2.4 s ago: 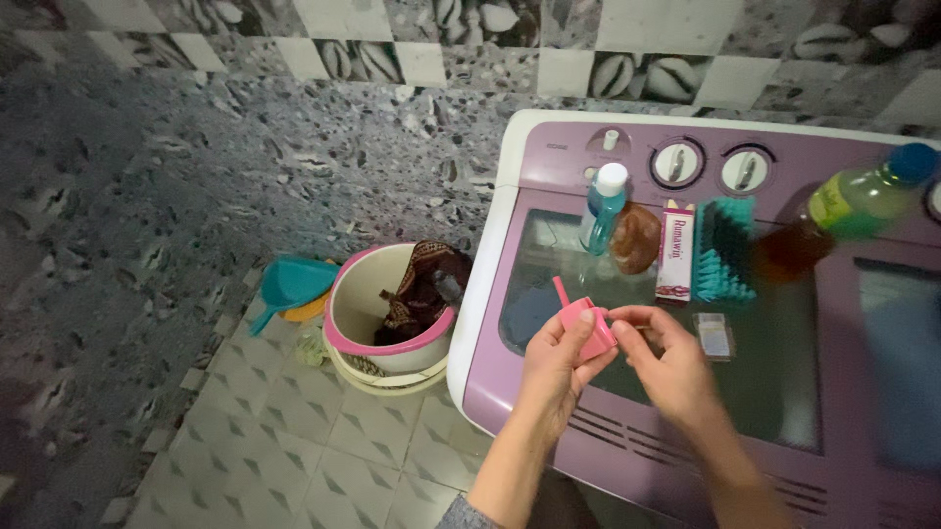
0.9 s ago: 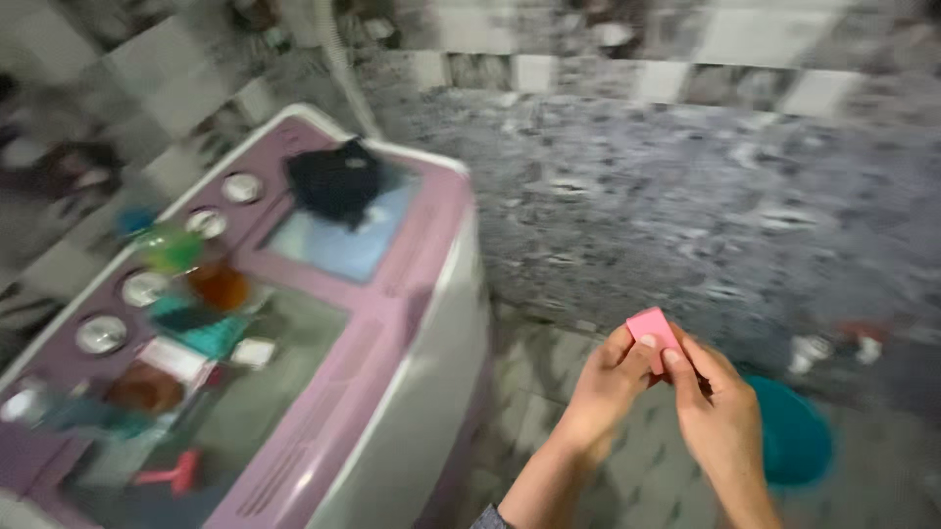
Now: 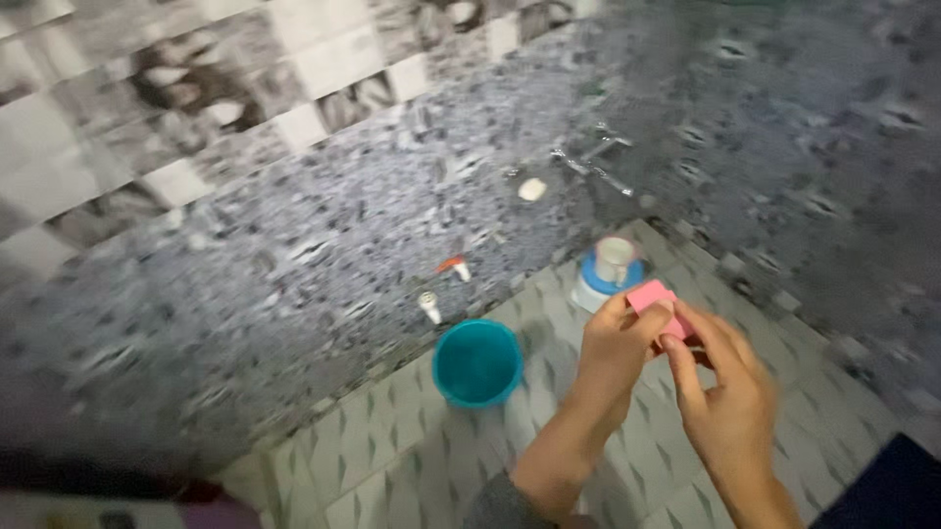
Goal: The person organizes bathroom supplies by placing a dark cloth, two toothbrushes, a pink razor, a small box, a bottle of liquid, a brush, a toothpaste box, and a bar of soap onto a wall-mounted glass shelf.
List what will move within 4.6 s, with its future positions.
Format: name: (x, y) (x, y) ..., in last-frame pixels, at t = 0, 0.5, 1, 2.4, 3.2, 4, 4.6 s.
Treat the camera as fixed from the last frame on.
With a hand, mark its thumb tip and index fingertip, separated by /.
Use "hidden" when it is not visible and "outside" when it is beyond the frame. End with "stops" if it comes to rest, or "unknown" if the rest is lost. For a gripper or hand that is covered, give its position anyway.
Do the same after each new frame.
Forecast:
pink soap bar: (657, 309) (741, 196) (794, 80) outside outside outside outside
left hand: (660, 305)/(667, 297) (743, 197)/(754, 201) (793, 85)/(801, 88) outside outside outside outside
right hand: (667, 341)/(678, 303) (729, 242)/(765, 203) (793, 117)/(816, 82) outside outside outside outside

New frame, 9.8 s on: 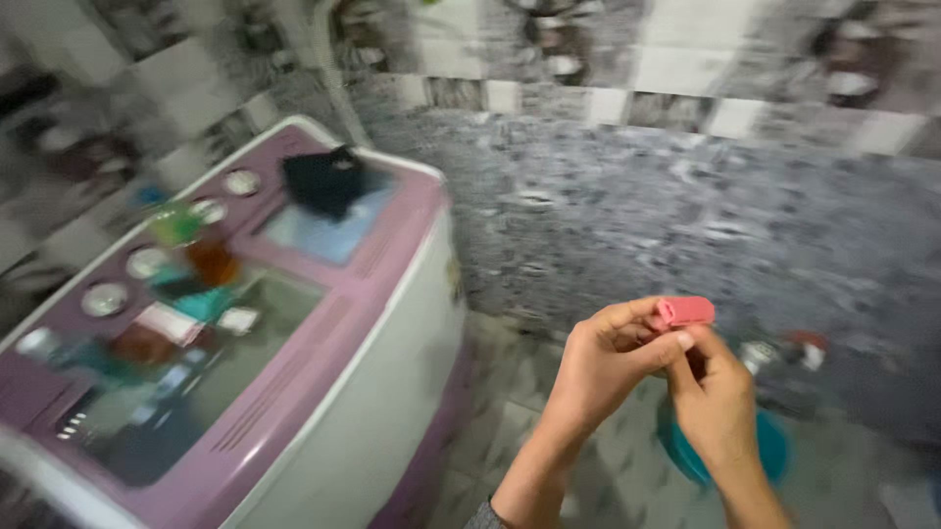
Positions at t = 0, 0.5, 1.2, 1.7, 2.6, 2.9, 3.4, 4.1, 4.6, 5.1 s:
pink razor: (682, 314) outside outside outside hidden hidden hidden hidden hidden hidden
left hand: (680, 334)/(680, 307) outside outside outside unknown
right hand: (669, 337)/(667, 328) outside outside outside unknown

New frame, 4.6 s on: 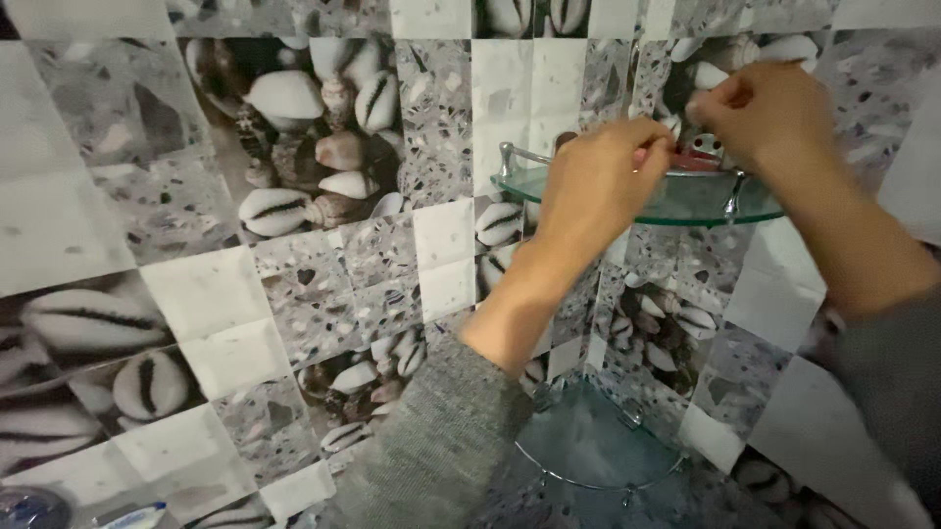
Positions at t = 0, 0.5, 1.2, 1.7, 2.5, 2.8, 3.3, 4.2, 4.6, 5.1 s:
left hand: (666, 143)/(668, 137) (723, 286)/(724, 264) outside unknown
right hand: (690, 108)/(721, 109) (749, 258)/(757, 260) outside unknown

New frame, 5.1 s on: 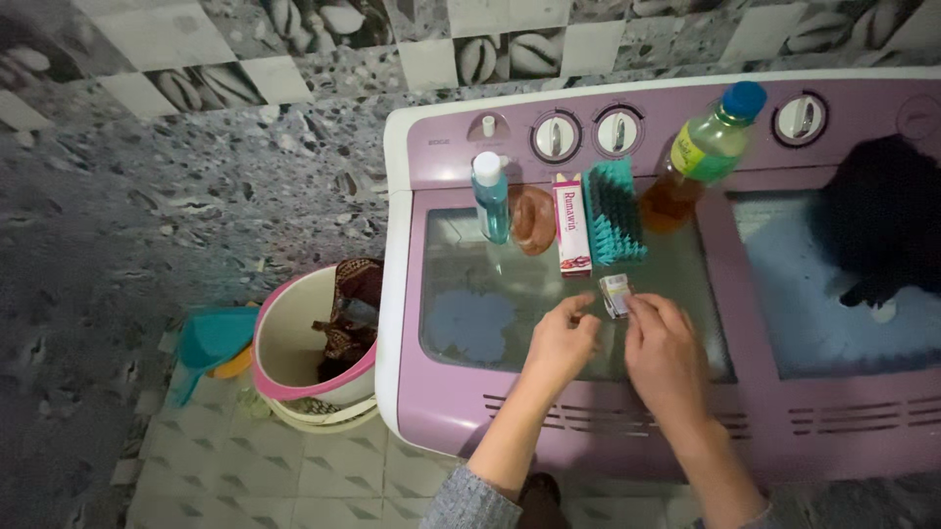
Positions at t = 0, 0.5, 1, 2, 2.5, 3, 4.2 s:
small white box with barcode: (616, 295) (622, 293) (657, 291) outside hidden hidden hidden
left hand: (593, 320)/(589, 298) (594, 314)/(597, 293) (660, 312)/(654, 300) outside unknown
right hand: (628, 316)/(630, 297) (620, 320)/(632, 301) (659, 333)/(672, 303) outside unknown

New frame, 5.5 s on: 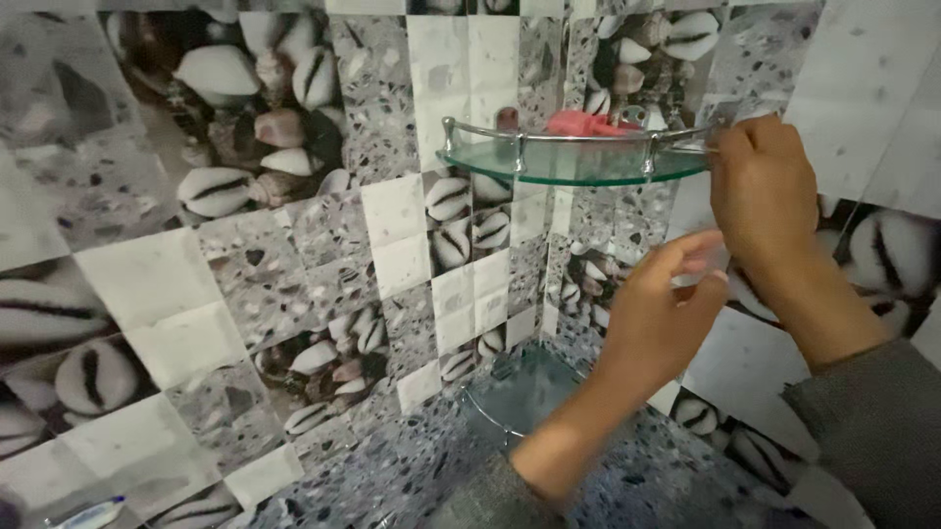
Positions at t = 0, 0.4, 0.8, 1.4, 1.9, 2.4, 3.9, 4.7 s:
small white box with barcode: (697, 145) (680, 146) (674, 147) (677, 146) (674, 147) (666, 154) hidden hidden
left hand: (721, 275)/(715, 229) (718, 261)/(715, 219) (707, 273)/(706, 238) (680, 275)/(681, 245) (683, 282)/(687, 252) (670, 284)/(672, 265) unknown
right hand: (719, 155)/(719, 149) (713, 181)/(699, 145) (725, 177)/(681, 157) (727, 171)/(685, 153) (714, 162)/(677, 153) (688, 279)/(692, 272) unknown

